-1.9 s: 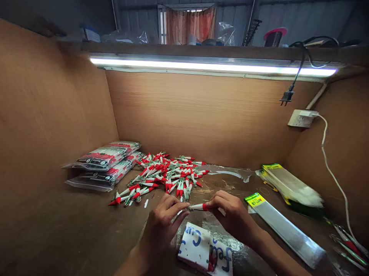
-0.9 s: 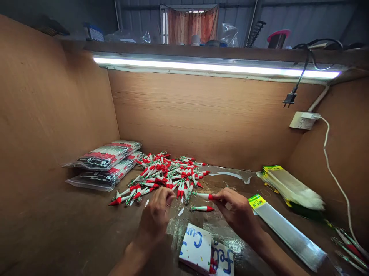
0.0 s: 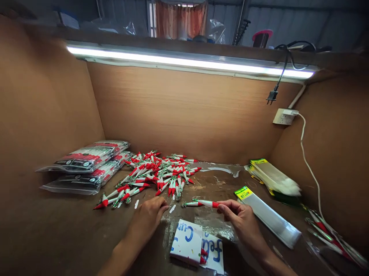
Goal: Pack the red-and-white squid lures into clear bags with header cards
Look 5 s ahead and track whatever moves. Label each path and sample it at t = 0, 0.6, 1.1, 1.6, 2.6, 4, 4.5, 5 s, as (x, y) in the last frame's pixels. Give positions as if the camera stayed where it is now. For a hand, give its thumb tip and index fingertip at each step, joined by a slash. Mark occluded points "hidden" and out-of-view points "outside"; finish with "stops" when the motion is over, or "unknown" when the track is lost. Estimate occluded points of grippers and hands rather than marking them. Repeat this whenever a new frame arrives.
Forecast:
red-and-white squid lure: (208, 203) (212, 214) (213, 216) (215, 233) (208, 243) hidden hidden hidden
red-and-white squid lure: (193, 204) (193, 204) (193, 204) (193, 204) (194, 203) (208, 235) hidden hidden
left hand: (165, 205)/(166, 210) (167, 213)/(169, 217) (174, 210)/(172, 213) (186, 262)/(193, 219) (190, 266)/(197, 220) (191, 263)/(196, 219) (189, 271)/(194, 221) (192, 272)/(193, 217)
right hand: (219, 206)/(215, 205) (225, 222)/(220, 220) (226, 228)/(221, 223) (227, 232)/(223, 235) (200, 208)/(197, 200) (211, 236)/(206, 236) (210, 220)/(206, 222) (143, 172)/(144, 174)

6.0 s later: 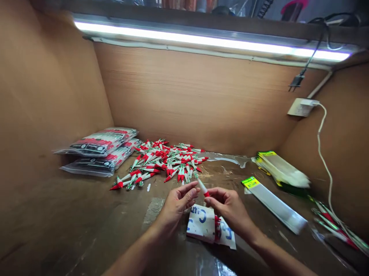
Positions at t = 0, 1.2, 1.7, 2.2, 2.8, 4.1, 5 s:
white cardboard sleeve with blue lettering: (209, 226) (209, 226) (209, 226) (209, 226) (209, 226) (216, 224) (222, 227)
red-and-white squid lure: (203, 188) (204, 196) (203, 195) (204, 195) (204, 196) (229, 214) (229, 221)
left hand: (197, 190)/(199, 183) (207, 201)/(209, 197) (204, 199)/(204, 193) (203, 198)/(203, 191) (205, 198)/(204, 191) (208, 242)/(209, 204) (214, 246)/(219, 212)
right hand: (205, 197)/(202, 195) (213, 205)/(209, 199) (219, 202)/(215, 201) (213, 208)/(213, 193) (215, 198)/(205, 200) (240, 214)/(236, 216) (231, 217)/(228, 217)

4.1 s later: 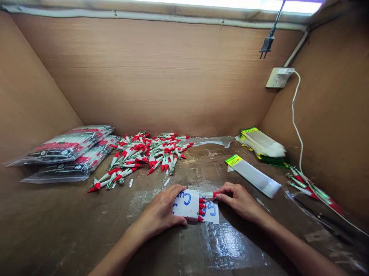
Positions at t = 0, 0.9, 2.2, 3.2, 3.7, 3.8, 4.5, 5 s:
white cardboard sleeve with blue lettering: (194, 207) (201, 208) (200, 214) (190, 215) (186, 215) (189, 211) (219, 212) (206, 208)
clear bag with yellow-green header card: (253, 175) (253, 175) (195, 182) (165, 210) (153, 206) (149, 202) (161, 195) (164, 195)
left hand: (188, 224)/(188, 190) (194, 226)/(198, 195) (183, 178)/(184, 183) (216, 214)/(204, 186) (179, 202)/(191, 196) (171, 204)/(181, 203) (180, 203)/(184, 205) (186, 210)/(190, 205)
right hand: (217, 194)/(215, 196) (210, 197)/(208, 198) (212, 176)/(212, 177) (191, 208)/(184, 198) (193, 225)/(182, 206) (188, 232)/(184, 197) (223, 230)/(222, 214) (211, 221)/(205, 199)

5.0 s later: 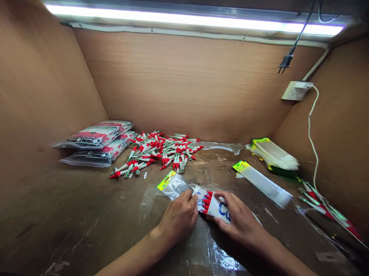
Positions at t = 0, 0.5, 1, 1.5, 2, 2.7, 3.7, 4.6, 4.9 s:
white cardboard sleeve with blue lettering: (214, 206) (205, 205) (204, 205) (205, 204) (209, 204) (210, 200) (178, 148) (196, 176) (200, 161)
clear bag with yellow-green header card: (177, 188) (177, 190) (183, 186) (183, 191) (180, 190) (178, 194) (189, 177) (204, 219) (202, 222)
left hand: (195, 205)/(199, 201) (198, 206)/(203, 194) (202, 220)/(207, 202) (197, 220)/(203, 191) (205, 229)/(215, 184) (213, 225)/(218, 191) (178, 154)/(176, 129) (190, 170)/(210, 168) (186, 167)/(208, 171)
right hand: (219, 219)/(214, 198) (207, 215)/(203, 187) (207, 223)/(207, 192) (210, 222)/(209, 191) (213, 223)/(210, 191) (215, 216)/(209, 203) (225, 201)/(226, 178) (221, 178)/(217, 163) (213, 152)/(206, 153)

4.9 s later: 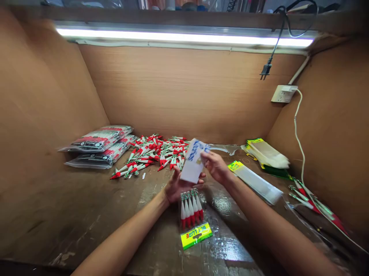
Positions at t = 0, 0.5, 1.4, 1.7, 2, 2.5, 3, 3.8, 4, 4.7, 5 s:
white cardboard sleeve with blue lettering: (194, 161) (228, 163) stops
clear bag with yellow-green header card: (193, 215) (192, 212) (198, 197) (199, 202) (200, 206) (200, 209) (196, 218) (201, 210) (203, 224) (199, 214) (202, 218)
left hand: (178, 166)/(200, 169) (181, 164)/(195, 161) (205, 186)/(203, 185) (208, 196)/(206, 183) (205, 183)/(205, 187) (201, 180)/(204, 181) (200, 185)/(204, 185) (202, 181)/(204, 177) (211, 193)/(214, 188) (205, 183)/(205, 184) (209, 186)/(208, 187)
right hand: (204, 152)/(199, 154) (199, 201)/(196, 198) (205, 189)/(204, 187) (209, 179)/(206, 180) (209, 181)/(209, 187) (210, 181)/(210, 176) (200, 179)/(201, 181) (302, 237)/(294, 224) (231, 210)/(229, 181) unknown

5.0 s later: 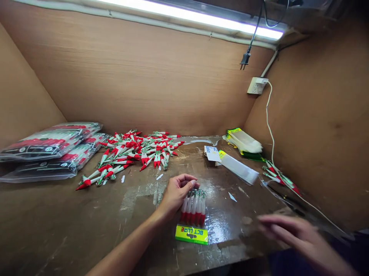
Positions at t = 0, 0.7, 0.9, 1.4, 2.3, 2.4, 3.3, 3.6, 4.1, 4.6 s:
clear bag with yellow-green header card: (193, 213) (195, 217) (194, 216) (199, 218) (200, 222) (200, 222) (199, 227) (198, 226) (201, 221) (208, 213)
left hand: (198, 180)/(197, 180) (193, 188)/(193, 191) (192, 189)/(192, 190) (197, 214)/(199, 181) (197, 214)/(197, 195) (197, 215)/(197, 195) (195, 215)/(197, 203) (191, 230)/(184, 199) (196, 199)/(192, 196) (199, 196)/(197, 190)
right hand: (267, 224)/(261, 216) (200, 190)/(198, 192) (203, 189)/(199, 190) (205, 190)/(201, 194) (200, 199)/(194, 196) (199, 200)/(195, 200) (204, 220)/(198, 217) (216, 226)/(203, 209) (208, 191)/(206, 193) (214, 182)/(210, 190)

